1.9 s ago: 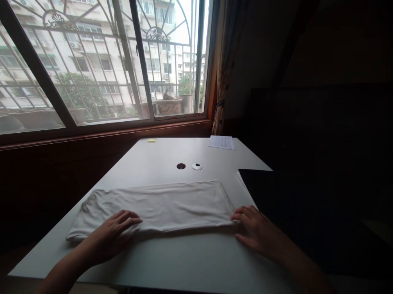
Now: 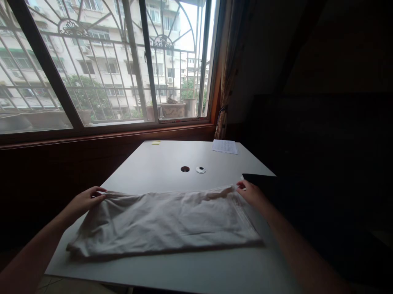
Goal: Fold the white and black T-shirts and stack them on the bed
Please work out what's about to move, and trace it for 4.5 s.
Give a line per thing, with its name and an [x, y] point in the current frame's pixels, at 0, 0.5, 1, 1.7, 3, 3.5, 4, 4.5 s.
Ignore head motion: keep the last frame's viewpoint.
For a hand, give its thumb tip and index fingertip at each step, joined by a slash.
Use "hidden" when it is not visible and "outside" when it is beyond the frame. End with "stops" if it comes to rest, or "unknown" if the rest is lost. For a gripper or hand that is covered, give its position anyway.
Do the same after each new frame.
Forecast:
left hand: [109, 194]/[107, 192] [122, 192]/[124, 189] [143, 197]/[145, 187] [144, 196]/[146, 187] [168, 199]/[173, 188] [193, 203]/[194, 190] [156, 192]/[157, 183] [126, 188]/[128, 184]
right hand: [239, 188]/[236, 186] [230, 194]/[230, 195] [231, 192]/[232, 193] [230, 189]/[231, 183] [233, 199]/[233, 191] [217, 201]/[211, 193] [216, 196]/[218, 186] [220, 196]/[222, 185]

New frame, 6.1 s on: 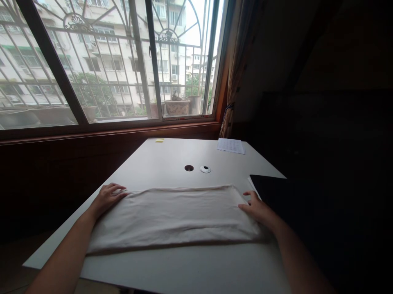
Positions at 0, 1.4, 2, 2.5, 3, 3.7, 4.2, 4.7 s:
white T-shirt: [178, 217] [136, 227] [154, 224] [199, 217] stops
left hand: [126, 194]/[125, 190] [119, 199]/[122, 194] [118, 197]/[121, 193] [118, 195]/[122, 192] [171, 195]/[172, 194] [182, 194]/[182, 194] [186, 197]/[186, 187] [184, 186]/[184, 176]
right hand: [240, 204]/[243, 195] [134, 199]/[132, 190] [199, 212]/[192, 194] [214, 238]/[212, 233] [213, 246]/[210, 247] [223, 220]/[223, 223] [224, 222]/[223, 224] [220, 229]/[215, 225]

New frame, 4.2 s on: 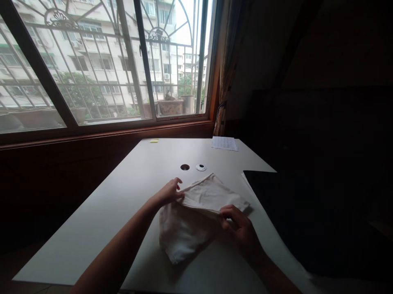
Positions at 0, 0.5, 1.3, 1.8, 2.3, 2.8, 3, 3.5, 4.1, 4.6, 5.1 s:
white T-shirt: [198, 216] [197, 214] [192, 212] [191, 220] [188, 224] [187, 227] [189, 218] stops
left hand: [183, 196]/[183, 186] [181, 185]/[180, 176] [165, 186]/[165, 178] [161, 194]/[167, 187] [192, 207]/[195, 193] [206, 197]/[209, 185] [213, 194]/[214, 184] [208, 183]/[209, 174] [204, 176]/[206, 169] [195, 176]/[198, 169] [183, 196]/[188, 185]
right hand: [221, 217]/[220, 219] [217, 225]/[212, 221] [195, 240]/[189, 240] [175, 278]/[176, 277] [212, 213]/[209, 197] [219, 217]/[216, 200] [219, 218]/[217, 201] stops

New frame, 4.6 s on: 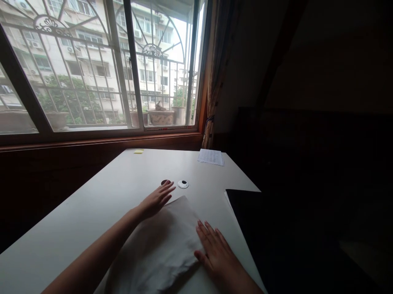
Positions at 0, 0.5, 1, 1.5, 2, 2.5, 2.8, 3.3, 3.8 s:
white T-shirt: [161, 247] [161, 247] [161, 247] [161, 247] [161, 247] [161, 247] [159, 252] [170, 264] [169, 262]
left hand: [171, 197]/[176, 188] [156, 222]/[163, 207] [138, 215]/[144, 205] [137, 214]/[143, 204] [135, 214]/[142, 204] [134, 212]/[140, 207] [139, 214]/[143, 207] [142, 246]/[151, 226] [153, 225]/[155, 204]
right hand: [197, 254]/[195, 228] [195, 254]/[194, 228] [194, 248]/[194, 224] [189, 246]/[188, 222] outside outside [192, 282]/[186, 270] [197, 227]/[199, 216] [195, 210]/[192, 212]

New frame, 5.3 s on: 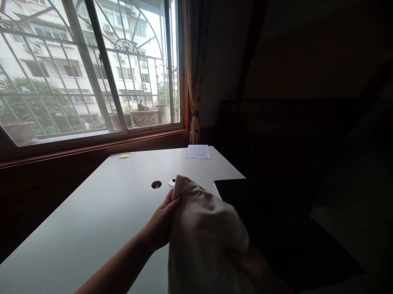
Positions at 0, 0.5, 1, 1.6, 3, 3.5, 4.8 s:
white T-shirt: [206, 237] [277, 207] [266, 212] [268, 216] [269, 223] stops
left hand: [182, 197]/[181, 185] [232, 171]/[223, 168] [259, 224]/[237, 194] [252, 212]/[241, 193] [269, 260]/[278, 250] [211, 260]/[224, 246] [149, 222]/[153, 209]
right hand: [229, 244]/[224, 216] [280, 184]/[276, 177] [288, 213]/[287, 197] [295, 223]/[286, 204] [311, 234]/[304, 217] [239, 197]/[238, 186] [243, 183]/[245, 176]

